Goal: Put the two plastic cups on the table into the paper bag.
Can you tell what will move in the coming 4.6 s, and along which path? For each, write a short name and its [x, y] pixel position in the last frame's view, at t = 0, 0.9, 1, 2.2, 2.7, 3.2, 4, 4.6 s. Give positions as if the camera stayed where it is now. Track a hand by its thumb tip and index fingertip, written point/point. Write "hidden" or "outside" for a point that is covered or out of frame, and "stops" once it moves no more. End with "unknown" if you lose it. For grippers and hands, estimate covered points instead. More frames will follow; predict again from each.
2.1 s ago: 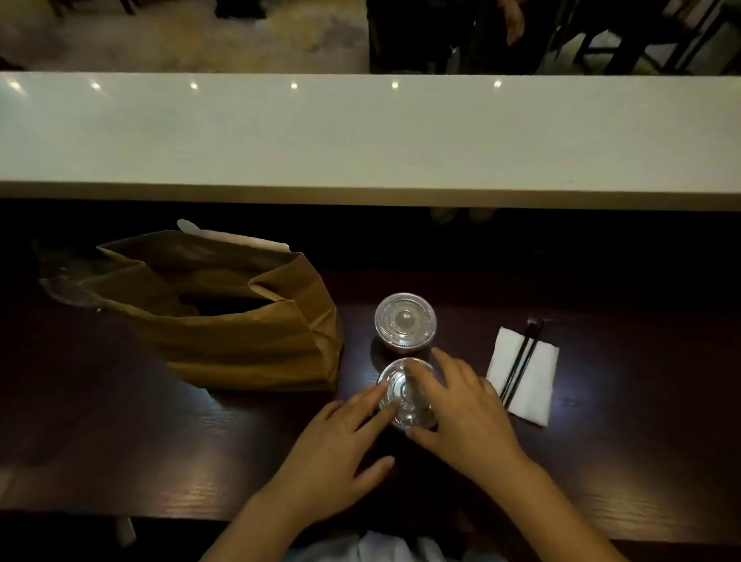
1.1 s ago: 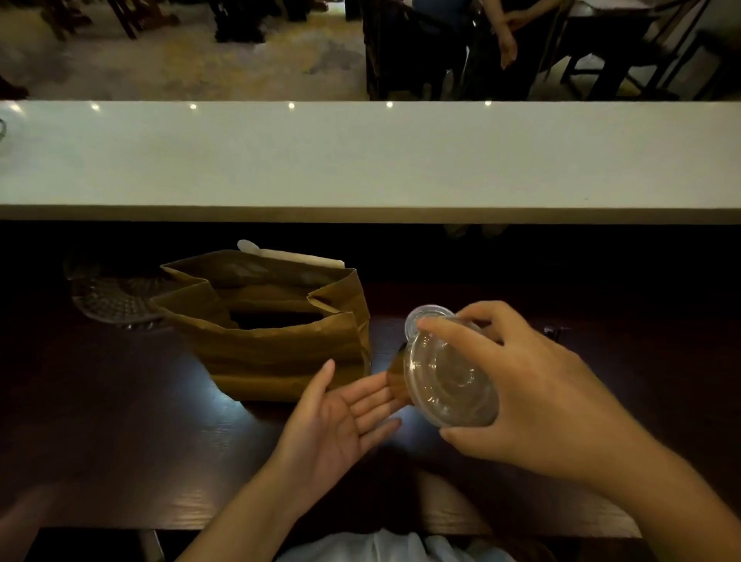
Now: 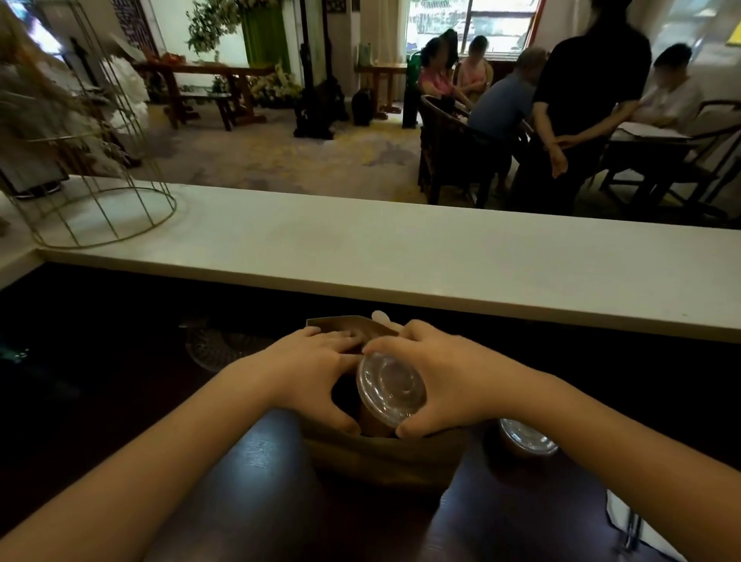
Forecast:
clear lidded plastic cup of brown drink: [390, 392] [335, 413] [334, 416] hidden [352, 424] stops
clear lidded plastic cup of brown drink: [528, 437] [528, 437] [528, 437] [528, 437] [528, 437] [523, 424] [601, 392] [503, 334]
brown paper bag: [388, 435] [382, 412] [381, 414] stops
left hand: [364, 426]/[386, 352] [327, 445]/[351, 335] [326, 445]/[348, 335] [459, 421]/[457, 410] [535, 501]/[525, 455] [533, 478]/[527, 420] [499, 402]/[525, 403] [397, 347]/[421, 338]
right hand: [394, 431]/[359, 343] [344, 452]/[319, 411] [342, 455]/[315, 410] [492, 442]/[490, 429] [564, 498]/[565, 442] [523, 451]/[505, 392] [605, 441]/[573, 341] [516, 393]/[453, 261]

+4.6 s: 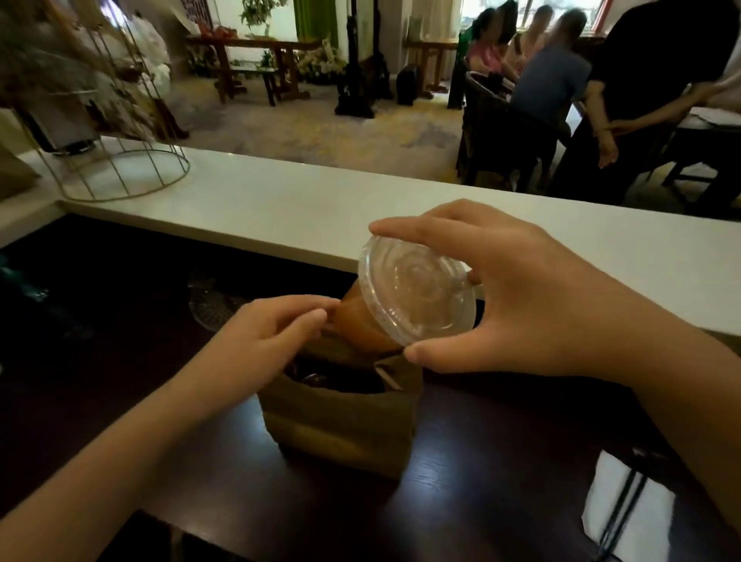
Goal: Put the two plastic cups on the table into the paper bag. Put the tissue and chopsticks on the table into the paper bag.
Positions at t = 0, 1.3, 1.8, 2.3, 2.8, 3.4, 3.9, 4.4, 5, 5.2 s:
clear lidded plastic cup of brown drink: [405, 294] [360, 404] [365, 420] [365, 418] [364, 415] [334, 402] stops
brown paper bag: [342, 400] [369, 390] [371, 404] [385, 407] [394, 410] [308, 400] stops
left hand: [333, 310]/[358, 303] [284, 409]/[313, 297] [267, 409]/[301, 300] [269, 402]/[304, 297] [271, 401]/[305, 295] [294, 355]/[308, 335] [539, 502]/[542, 476] [589, 490]/[599, 502] [630, 487]/[632, 504] [620, 487]/[642, 516]
right hand: [407, 357]/[365, 213] [347, 426]/[353, 362] [359, 425]/[361, 373] [363, 425]/[355, 379] [355, 437]/[353, 378] [335, 371]/[348, 363] [624, 535]/[614, 505] [668, 539]/[678, 539] [648, 518]/[653, 514] [642, 519]/[643, 519]

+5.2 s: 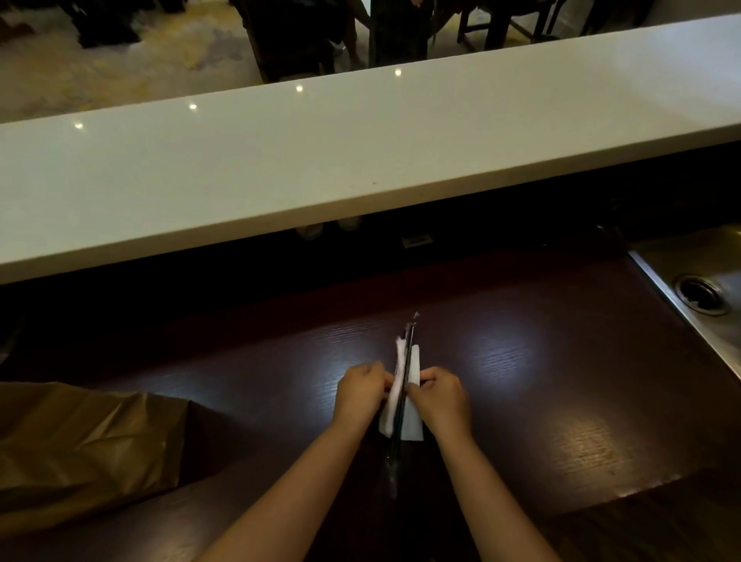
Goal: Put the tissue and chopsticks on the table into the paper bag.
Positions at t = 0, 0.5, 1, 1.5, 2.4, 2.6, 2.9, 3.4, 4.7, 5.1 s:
white tissue with black chopsticks: [402, 388] [396, 389] [341, 376] [174, 399] outside outside outside outside outside outside
brown paper bag: [87, 454] [87, 454] [87, 454] [87, 454] [87, 454] [87, 454] [133, 422] [80, 437] outside outside
left hand: [381, 370]/[398, 386] [390, 376]/[392, 377] [338, 365]/[345, 362] [178, 378]/[180, 352] outside outside outside outside outside outside
right hand: [408, 383]/[411, 382] [404, 379]/[392, 373] [343, 373]/[348, 359] [163, 408]/[162, 388] outside outside outside outside outside/[9, 435] outside

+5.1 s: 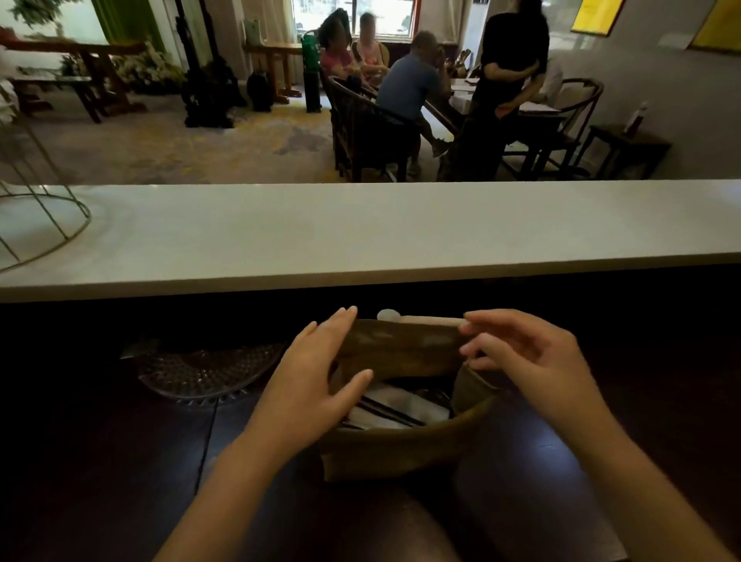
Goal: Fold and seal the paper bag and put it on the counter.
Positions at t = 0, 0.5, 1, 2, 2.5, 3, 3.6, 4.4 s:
brown paper bag: [403, 406] [408, 409] [404, 402] [411, 429] [415, 446] [413, 455] [409, 458] [409, 450]
left hand: [376, 372]/[360, 298] [367, 432]/[353, 390] [340, 376]/[314, 325] [338, 407]/[351, 391] [326, 402]/[350, 411] [425, 395]/[431, 389] [364, 418]/[363, 421] [401, 481]/[381, 418]
right hand: [472, 334]/[466, 316] [468, 427]/[476, 383] [457, 373]/[481, 315] [469, 391]/[462, 387] [489, 400]/[480, 405] [425, 401]/[421, 403] [460, 408]/[468, 411] [463, 410]/[465, 411]

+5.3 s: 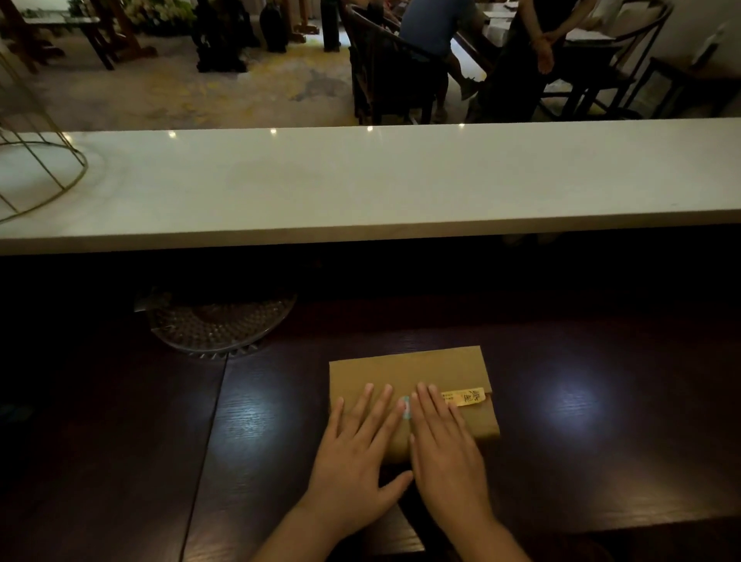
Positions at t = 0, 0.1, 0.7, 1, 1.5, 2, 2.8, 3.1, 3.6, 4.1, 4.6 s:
brown paper bag: [412, 402] [413, 403] [413, 403] [411, 400] [413, 401] [411, 401] [435, 350] [455, 329] [455, 327] [430, 321] [421, 341]
left hand: [413, 473]/[401, 400] [411, 475]/[401, 400] [424, 490]/[410, 404] [428, 482]/[410, 403] [431, 475]/[411, 400] [429, 473]/[411, 399] [475, 383]/[433, 332] [520, 353]/[462, 314] [428, 342]/[455, 339] [388, 358]/[401, 343] [351, 339]/[366, 329]
right hand: [420, 424]/[413, 403] [423, 425]/[413, 401] [443, 427]/[438, 404] [455, 421]/[440, 397] [459, 397]/[469, 398] [465, 387]/[469, 368] [489, 368]/[491, 363] [508, 345]/[510, 340] [460, 355]/[458, 347] [415, 372]/[400, 349] [463, 290]/[455, 279]

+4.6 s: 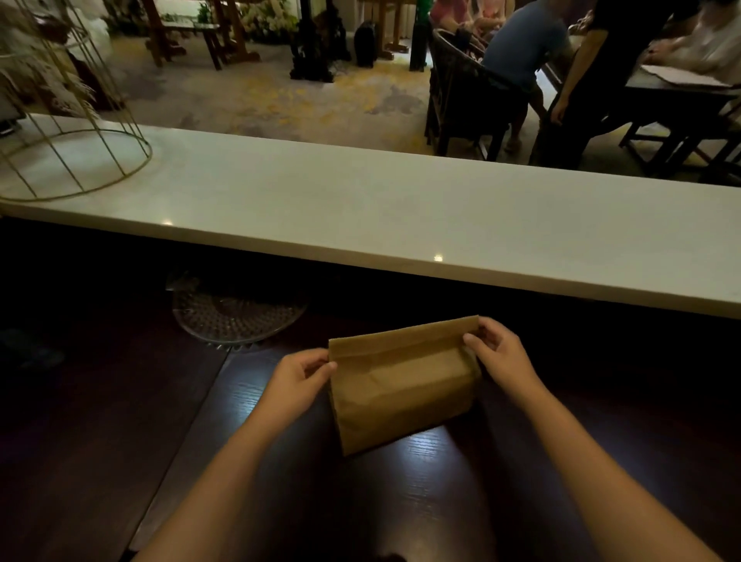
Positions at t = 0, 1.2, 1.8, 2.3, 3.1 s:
brown paper bag: [405, 382] [419, 351] [487, 92] [461, 136] [453, 154]
left hand: [334, 364]/[349, 358] [326, 298]/[342, 287] outside [379, 74]/[391, 64] [382, 96]/[387, 90]
right hand: [466, 338]/[460, 325] [513, 322]/[514, 312] outside [560, 85]/[561, 72] [541, 113]/[542, 105]

